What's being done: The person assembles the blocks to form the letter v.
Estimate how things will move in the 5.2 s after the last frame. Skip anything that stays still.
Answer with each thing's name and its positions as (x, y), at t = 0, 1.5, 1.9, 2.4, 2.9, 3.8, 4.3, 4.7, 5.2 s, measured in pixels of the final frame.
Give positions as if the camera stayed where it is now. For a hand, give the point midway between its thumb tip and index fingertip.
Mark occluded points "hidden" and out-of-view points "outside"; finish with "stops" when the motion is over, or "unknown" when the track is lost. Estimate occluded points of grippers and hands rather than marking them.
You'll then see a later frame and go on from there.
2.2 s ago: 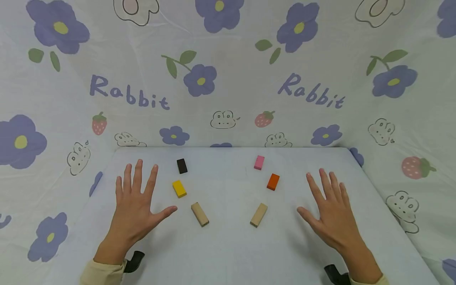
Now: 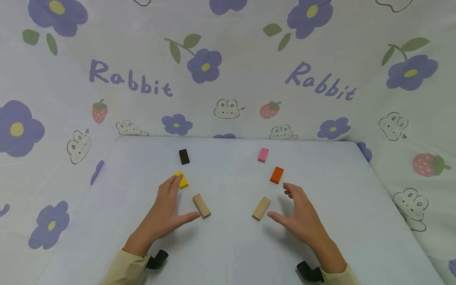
plain wooden block: (202, 206) (202, 206) (202, 206) (200, 204) (201, 204) (204, 204) (207, 204) (211, 203) (215, 204)
plain wooden block: (261, 208) (261, 208) (261, 208) (260, 207) (260, 207) (256, 208) (250, 208) (245, 209) (238, 207)
left hand: (199, 189) (207, 195) (207, 198) (208, 198) (208, 198) (211, 198) (214, 198) (218, 198) (221, 198)
right hand: (275, 194) (265, 200) (262, 201) (262, 201) (262, 201) (258, 203) (252, 203) (248, 203) (242, 202)

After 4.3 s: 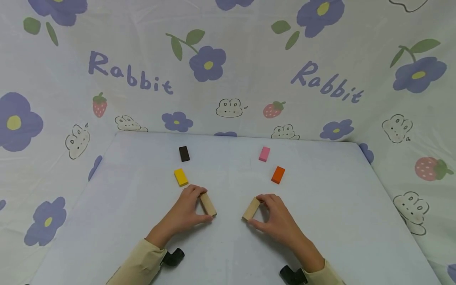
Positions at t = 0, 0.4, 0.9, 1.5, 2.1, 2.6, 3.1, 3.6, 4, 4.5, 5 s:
plain wooden block: (208, 204) (213, 204) (217, 205) stops
plain wooden block: (252, 209) (247, 210) (240, 208) (237, 207) stops
left hand: (216, 199) (219, 199) (223, 200) stops
right hand: (254, 204) (250, 205) (244, 203) stops

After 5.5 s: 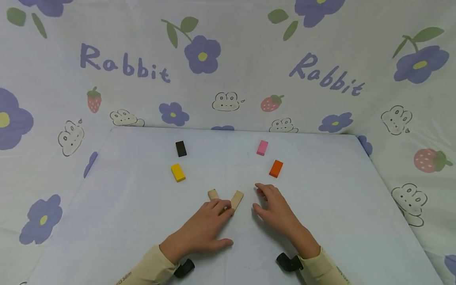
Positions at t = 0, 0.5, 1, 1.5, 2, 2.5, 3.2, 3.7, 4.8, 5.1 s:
right hand: (256, 190) (257, 187) (264, 181) (273, 173) (276, 167) stops

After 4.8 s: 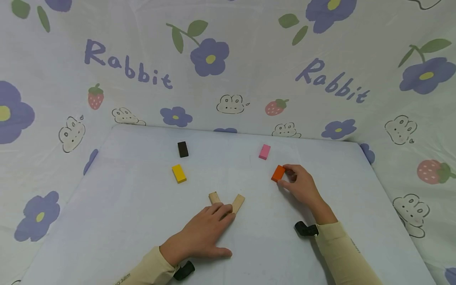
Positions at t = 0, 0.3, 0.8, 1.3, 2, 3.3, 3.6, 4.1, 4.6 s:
orange block: (278, 173) (278, 173) (276, 175) (275, 175) (273, 176) (266, 180) (266, 180) (264, 182) (261, 182)
right hand: (281, 171) (281, 171) (279, 171) (278, 172) (276, 173) (269, 176) (269, 177) (268, 178) (265, 179)

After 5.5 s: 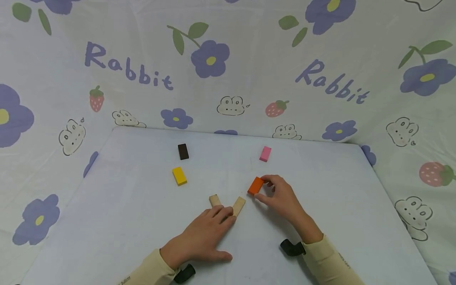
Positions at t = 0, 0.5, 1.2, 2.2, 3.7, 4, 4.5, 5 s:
orange block: (255, 187) (252, 188) (248, 189) stops
right hand: (259, 183) (256, 184) (253, 186) (251, 187) (254, 186) (254, 185) (253, 182) (263, 172)

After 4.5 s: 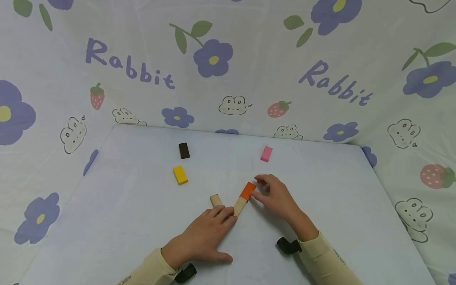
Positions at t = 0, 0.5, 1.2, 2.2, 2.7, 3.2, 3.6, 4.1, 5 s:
right hand: (255, 182) (264, 172) (269, 165) (272, 157) (272, 155) (272, 153) (273, 153) (272, 151) (269, 152)

